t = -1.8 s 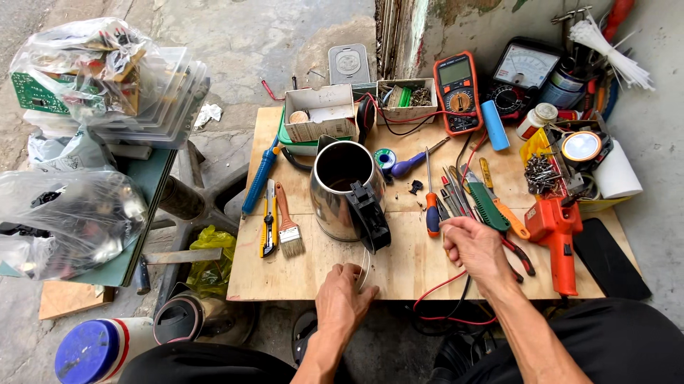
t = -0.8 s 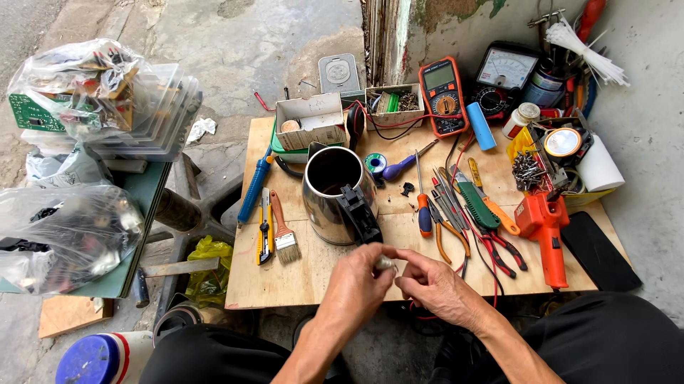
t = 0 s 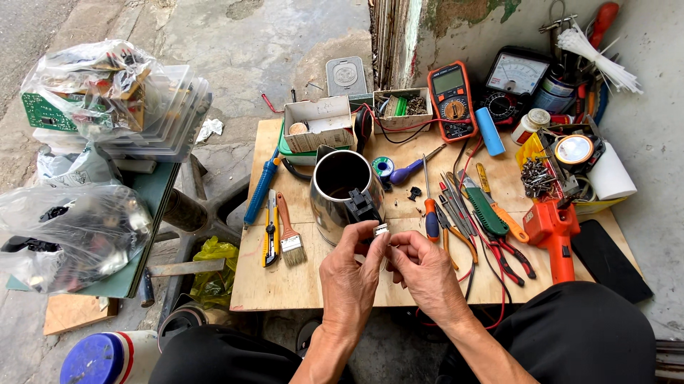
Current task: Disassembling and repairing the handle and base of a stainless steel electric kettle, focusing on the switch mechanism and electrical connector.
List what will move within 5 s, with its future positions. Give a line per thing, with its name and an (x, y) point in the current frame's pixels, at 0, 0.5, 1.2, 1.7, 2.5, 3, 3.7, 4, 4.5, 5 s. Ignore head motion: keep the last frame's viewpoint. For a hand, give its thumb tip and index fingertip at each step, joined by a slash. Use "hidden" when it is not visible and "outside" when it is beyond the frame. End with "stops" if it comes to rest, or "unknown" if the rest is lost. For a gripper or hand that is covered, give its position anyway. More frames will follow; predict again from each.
white kettle switch with wires: (381, 230) (368, 222) (367, 216) (366, 217) (366, 218) (368, 222) (367, 222) (367, 222) (366, 219) (342, 184)
left hand: (386, 237)/(376, 228) (374, 232)/(362, 227) (372, 219)/(371, 235) (371, 218)/(369, 224) (369, 226)/(347, 220) (368, 238)/(358, 219) (362, 232)/(359, 227) (365, 230)/(362, 224) (371, 249)/(366, 226) (348, 204)/(364, 208)
right hand: (384, 249)/(384, 248) (379, 238)/(381, 249) (379, 239)/(376, 218) (378, 246)/(383, 234) (376, 239)/(380, 225) (383, 245)/(385, 234) (379, 244)/(378, 225) (379, 239)/(376, 220) (379, 237)/(371, 215) (360, 188)/(343, 175)

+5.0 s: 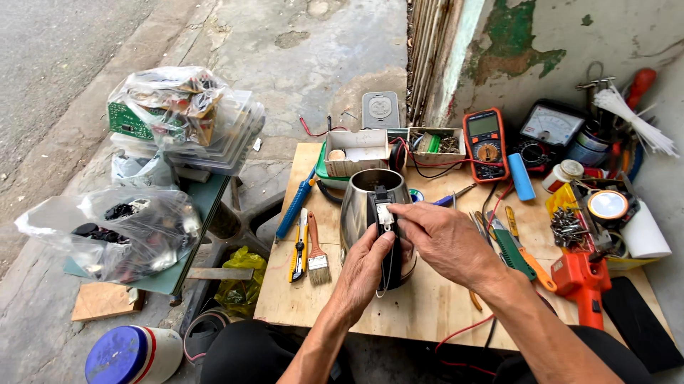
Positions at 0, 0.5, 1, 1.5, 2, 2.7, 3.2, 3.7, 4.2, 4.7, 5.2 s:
white kettle switch with wires: (385, 214) (372, 218) (379, 225) (379, 225) (378, 229) (378, 221) (378, 220) (380, 217) (384, 220) stops
left hand: (389, 233)/(402, 238) (370, 239)/(384, 238) (380, 244)/(392, 250) (379, 245)/(392, 253) (379, 251)/(391, 259) (380, 244)/(382, 258) (379, 243)/(384, 252) (381, 238)/(385, 253) (386, 242)/(388, 257) (388, 242)/(392, 255) (389, 238)/(393, 252)
right hand: (402, 220)/(386, 206) (388, 225)/(372, 204) (402, 245)/(378, 217) (405, 243)/(378, 216) (401, 240)/(377, 222) (407, 249)/(380, 232) (412, 249)/(381, 231) (405, 246)/(387, 225) (417, 225)/(413, 229) (405, 236)/(400, 228) (390, 235)/(388, 227)

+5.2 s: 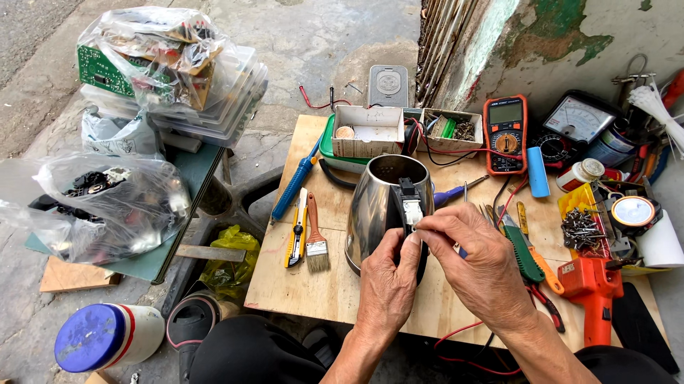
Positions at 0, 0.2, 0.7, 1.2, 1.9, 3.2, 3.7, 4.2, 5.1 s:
white kettle switch with wires: (413, 211) (413, 210) (409, 200) (408, 198) (400, 199) (411, 204) (409, 202) (415, 204) (400, 199)
orange and blue screwdriver: (463, 251) (463, 251) (463, 251) (463, 251) (466, 240) (549, 220) (512, 225) (489, 197) (492, 205)
left hand: (414, 236)/(415, 250) (413, 234)/(419, 246) (411, 222)/(414, 244) (409, 220)/(416, 239) (402, 221)/(400, 249) (410, 226)/(409, 253) (411, 226)/(409, 251) (415, 226)/(412, 252) (404, 221)/(399, 249)
right hand: (420, 235)/(418, 225) (420, 231)/(416, 223) (419, 219)/(414, 209) (423, 220)/(417, 206) (457, 255)/(476, 251) (583, 190)/(621, 193) (533, 227)/(549, 200) (475, 187)/(489, 152) (462, 197)/(494, 175)

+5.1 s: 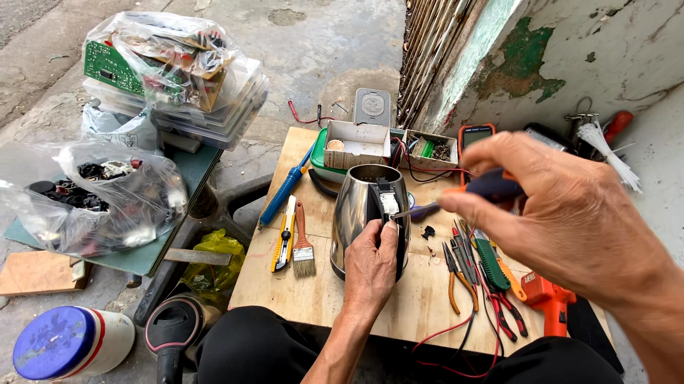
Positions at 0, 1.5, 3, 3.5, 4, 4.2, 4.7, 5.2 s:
stainless steel electric kettle: (370, 217) (375, 222) (382, 233) stops
white kettle switch with wires: (389, 204) (400, 214) (421, 255) stops
orange and blue screwdriver: (478, 192) (485, 207) (544, 330) (540, 325) (543, 323) (541, 325) (540, 324) (556, 336)
left hand: (392, 224)/(386, 249) (402, 233)/(401, 250) (429, 273)/(429, 271) (429, 272)/(428, 269) (430, 272)/(428, 274) (429, 256)/(425, 273) (424, 251)/(408, 281) (432, 260)/(426, 269)
right hand: (449, 193)/(475, 176) (462, 205)/(483, 192) (529, 344)/(532, 314) (523, 334)/(524, 307) (522, 336)/(523, 308) (520, 338)/(521, 306) (524, 339)/(523, 308) (544, 352)/(539, 316)

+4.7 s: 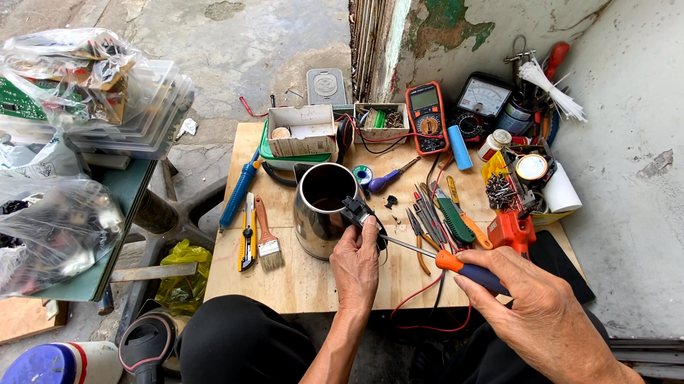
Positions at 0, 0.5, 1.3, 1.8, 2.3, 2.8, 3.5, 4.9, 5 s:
stainless steel electric kettle: (328, 210) (329, 209) (329, 207) (329, 203) (330, 202) (325, 217) (321, 214) (326, 227) (324, 223)
white kettle switch with wires: (367, 220) (369, 222) (370, 222) (368, 223) (370, 220) (318, 168) (297, 164) (363, 257) (361, 253)
orange and blue screwdriver: (462, 267) (480, 276) (464, 221) (435, 207) (431, 214) stops
left hand: (372, 219)/(361, 252) (380, 226)/(378, 237) (381, 229)/(376, 240) (376, 226)/(370, 243) (378, 231)/(377, 239) (342, 189)/(349, 185) (334, 199)/(334, 191) (369, 283)/(371, 263) (367, 277)/(368, 259)
right hand: (461, 284)/(456, 255) (480, 293)/(473, 260) (464, 228)/(467, 213) (436, 217)/(441, 201) (404, 242)/(393, 227) (372, 252)/(369, 226) (356, 247)/(358, 245) (379, 214)/(375, 213) (370, 207)/(365, 220)

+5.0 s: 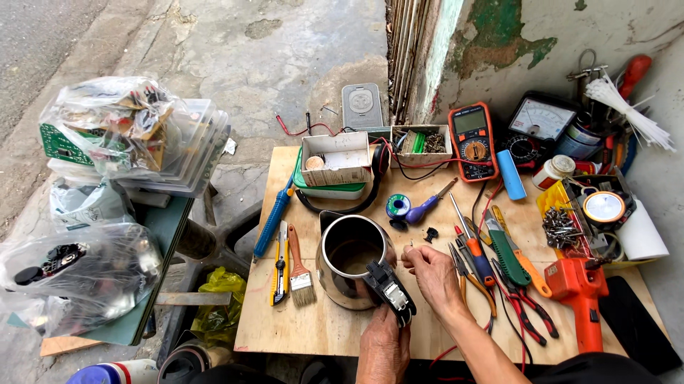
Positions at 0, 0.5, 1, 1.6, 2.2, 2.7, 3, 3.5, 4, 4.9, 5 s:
stainless steel electric kettle: (357, 261) (354, 260) (354, 258) (349, 262) (353, 260) (350, 258) (348, 257) (343, 254) (422, 266) (389, 263) (382, 252)
white kettle switch with wires: (397, 297) (397, 299) (395, 297) (390, 291) (397, 297) (375, 281) (360, 270) (329, 247) hidden hidden hidden
black kettle handle cover with lid: (379, 169) (374, 169) (381, 169) (451, 218) (393, 159) (374, 133) (390, 140) (406, 163) stops
left hand: (403, 325)/(404, 305) (417, 314)/(396, 299) (397, 284)/(393, 274) (407, 307)/(401, 321) (420, 313)/(406, 298) unknown
right hand: (407, 248)/(401, 261) (373, 193)/(378, 192) (387, 170)/(391, 169) (458, 210)/(462, 214) (399, 155)/(402, 131) (387, 140)/(391, 133) (398, 146)/(415, 137) (458, 195)/(470, 178) (472, 248)/(454, 237) (420, 250)/(431, 229) (414, 238)/(425, 220)

